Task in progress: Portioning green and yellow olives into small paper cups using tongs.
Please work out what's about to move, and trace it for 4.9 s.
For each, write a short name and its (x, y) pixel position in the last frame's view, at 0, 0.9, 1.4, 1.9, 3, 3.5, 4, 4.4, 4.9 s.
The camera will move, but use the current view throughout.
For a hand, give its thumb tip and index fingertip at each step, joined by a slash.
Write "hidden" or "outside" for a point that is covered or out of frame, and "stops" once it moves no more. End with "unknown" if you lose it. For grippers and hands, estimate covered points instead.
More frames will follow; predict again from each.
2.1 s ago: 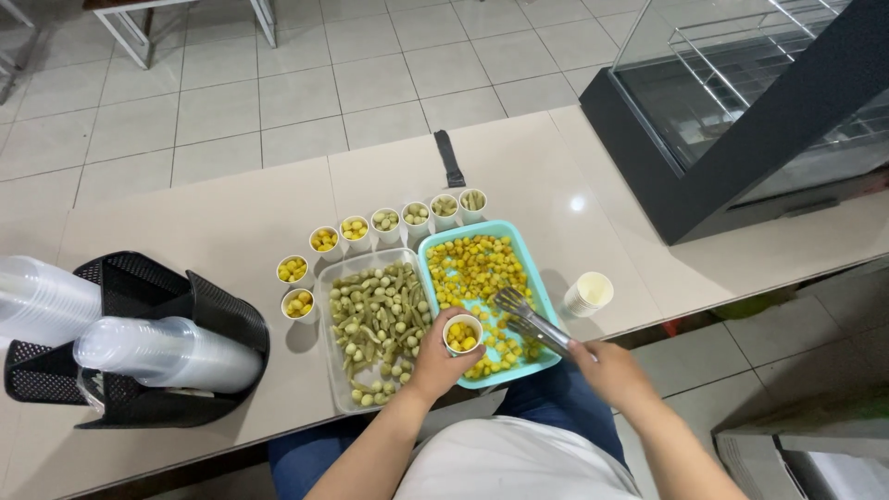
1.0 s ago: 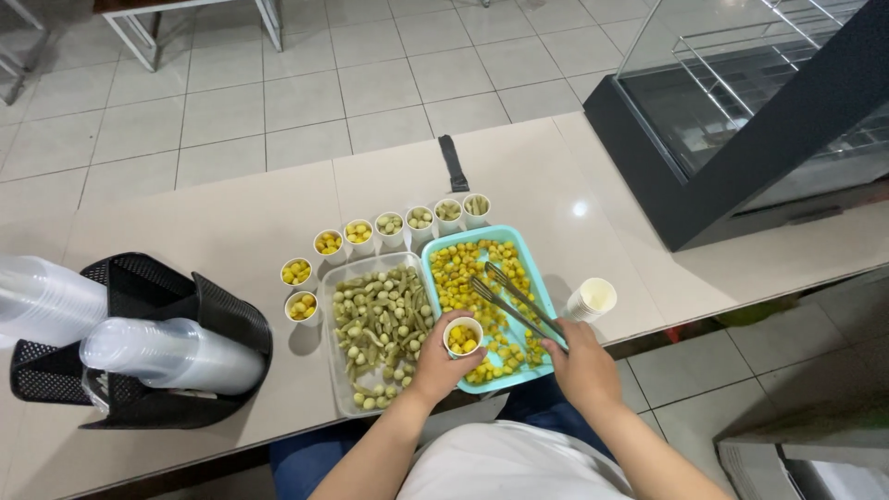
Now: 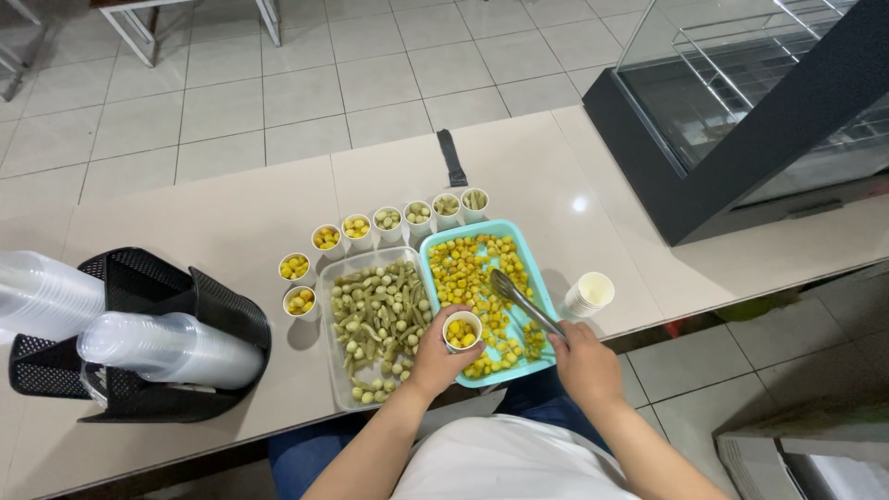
metal tongs: (528, 306) (536, 315) (539, 332) (482, 297) (531, 297) (530, 307) (527, 317) (536, 305) (510, 324)
small paper cup of yellow olives: (463, 332) (469, 303) (458, 319) stops
left hand: (484, 347)/(472, 313) (493, 313)/(473, 280) (481, 327)/(461, 299) (483, 334)/(466, 305) stops
right hand: (551, 337)/(561, 324) (577, 352)/(582, 328) (574, 347)/(578, 352) (505, 317)/(507, 340) (556, 329)/(570, 310) (557, 336)/(568, 321) (574, 346)/(577, 326) (576, 339)/(578, 323) (545, 341)/(552, 351)

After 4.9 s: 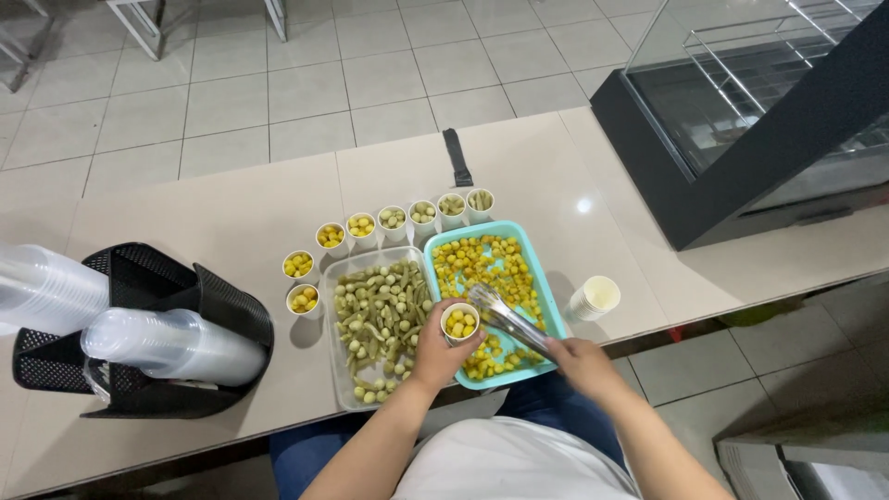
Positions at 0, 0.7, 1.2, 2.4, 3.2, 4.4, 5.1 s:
metal tongs: (514, 324) (496, 288) (524, 300) (494, 283) (531, 305) (541, 309) (522, 330)
right hand: (549, 342)/(555, 352) (518, 314)/(521, 315) (552, 338)/(564, 321) (511, 308)/(514, 321) (562, 339)/(573, 322) (573, 339)/(583, 329) (566, 361)/(575, 344)

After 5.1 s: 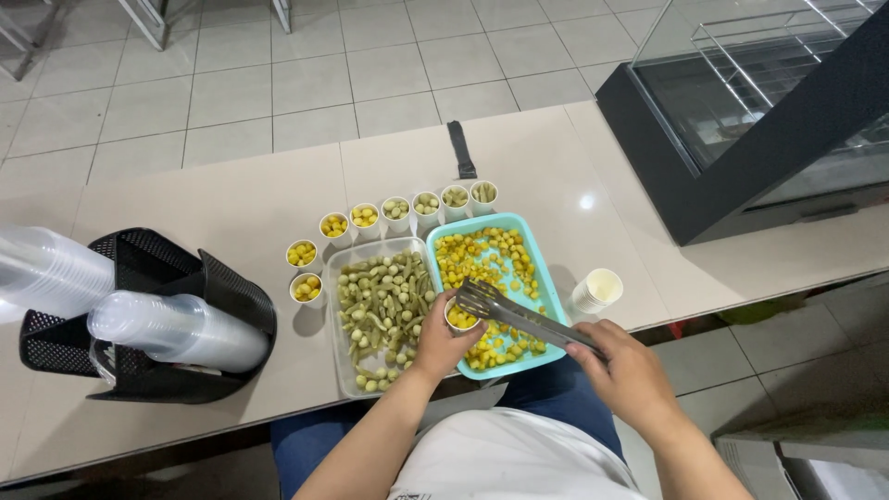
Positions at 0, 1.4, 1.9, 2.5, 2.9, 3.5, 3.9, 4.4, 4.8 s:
metal tongs: (525, 318) (505, 299) (537, 289) (548, 332) (513, 344) (536, 294) (544, 285) (532, 304) (539, 302)
right hand: (569, 349)/(577, 333) (527, 325)/(530, 329) (565, 325)/(576, 309) (583, 341)/(593, 349) (541, 354)/(546, 370) (568, 323)/(574, 318) (575, 320)/(588, 302) (563, 334)/(575, 320) (571, 332)/(580, 322)

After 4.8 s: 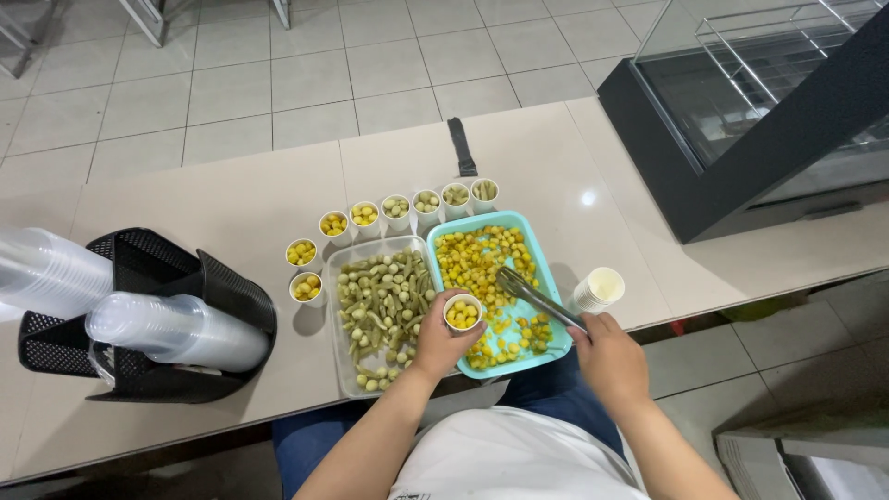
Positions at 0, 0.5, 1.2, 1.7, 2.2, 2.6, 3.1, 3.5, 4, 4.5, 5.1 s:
metal tongs: (540, 300) (530, 310) (554, 316) (495, 274) (512, 282) (530, 292) (545, 301) (548, 301) (519, 269) (518, 291) (531, 302)
right hand: (572, 330)/(581, 319) (580, 339)/(583, 318) (591, 330)/(601, 342) (513, 295)/(512, 315) (535, 312)/(546, 306) (562, 332)/(577, 313) (581, 328)/(585, 330) (571, 325)/(578, 335) (530, 293)/(528, 306) (544, 322)/(558, 308) (561, 333)/(575, 315)

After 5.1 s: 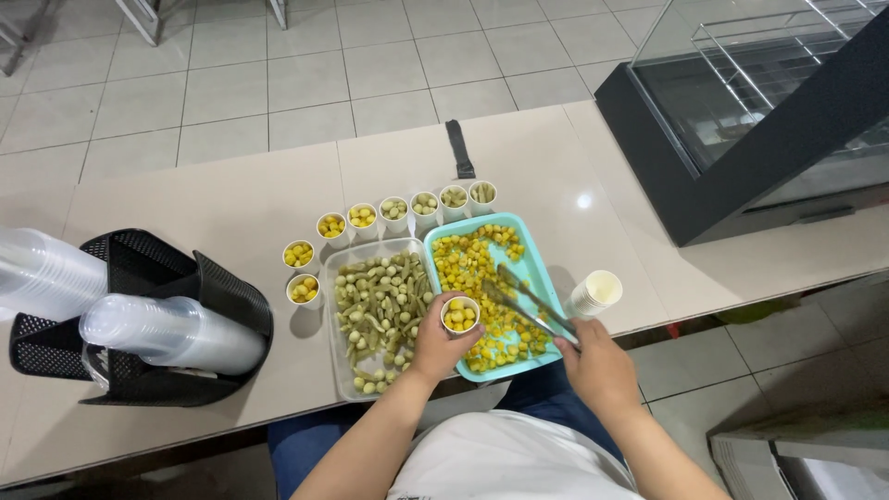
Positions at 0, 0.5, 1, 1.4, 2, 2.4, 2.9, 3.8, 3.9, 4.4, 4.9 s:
metal tongs: (529, 307) (547, 296) (510, 306) (544, 298) (533, 313) (538, 306) (529, 324) (539, 318) (526, 309) (494, 282) (531, 305)
right hand: (559, 338)/(572, 320) (568, 334)/(582, 320) (534, 340)/(548, 321) (563, 333)/(579, 319) (559, 345)/(570, 329) (570, 336)/(577, 321) (575, 352)/(575, 329) (574, 339)/(581, 342) (559, 329)/(562, 332) (515, 303)/(519, 312) (562, 337)/(573, 320)

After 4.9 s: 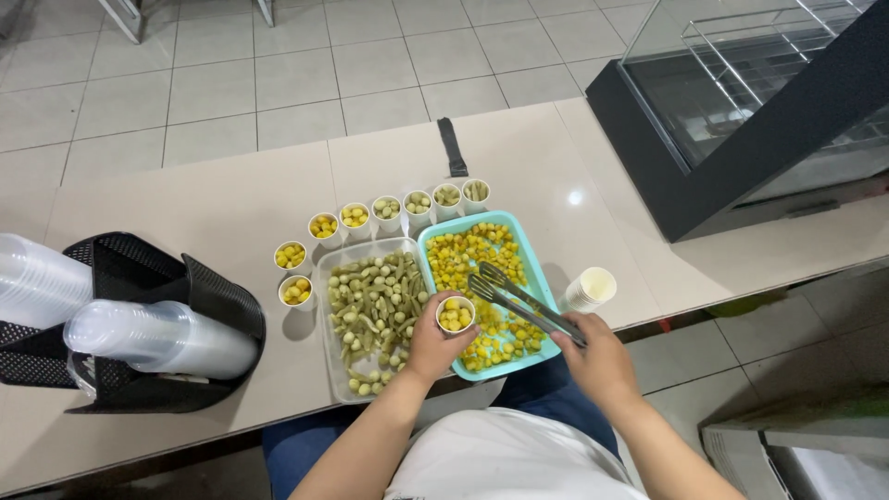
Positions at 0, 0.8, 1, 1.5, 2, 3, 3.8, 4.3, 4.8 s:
metal tongs: (524, 303) (514, 276) (496, 270) (510, 275) (528, 293) (544, 298) (530, 310) (546, 301) (538, 310)
small paper cup of yellow olives: (456, 315) (455, 316) (454, 316) (454, 315) (453, 313) (462, 303) (474, 299) (467, 297) (458, 302)
left hand: (478, 329)/(461, 298) (478, 329)/(460, 299) (477, 330)/(460, 300) (476, 328)/(459, 297) (475, 325)/(458, 296) (483, 316)/(465, 286) (497, 312)/(474, 276) (490, 310)/(469, 280) (481, 313)/(461, 286)
right hand: (556, 334)/(565, 317) (542, 300)/(543, 321) (517, 291)/(514, 312) (537, 303)/(548, 295) (558, 326)/(574, 305) (582, 332)/(591, 316) (572, 342)/(577, 319) (582, 339)/(589, 318) (563, 337)/(575, 323)

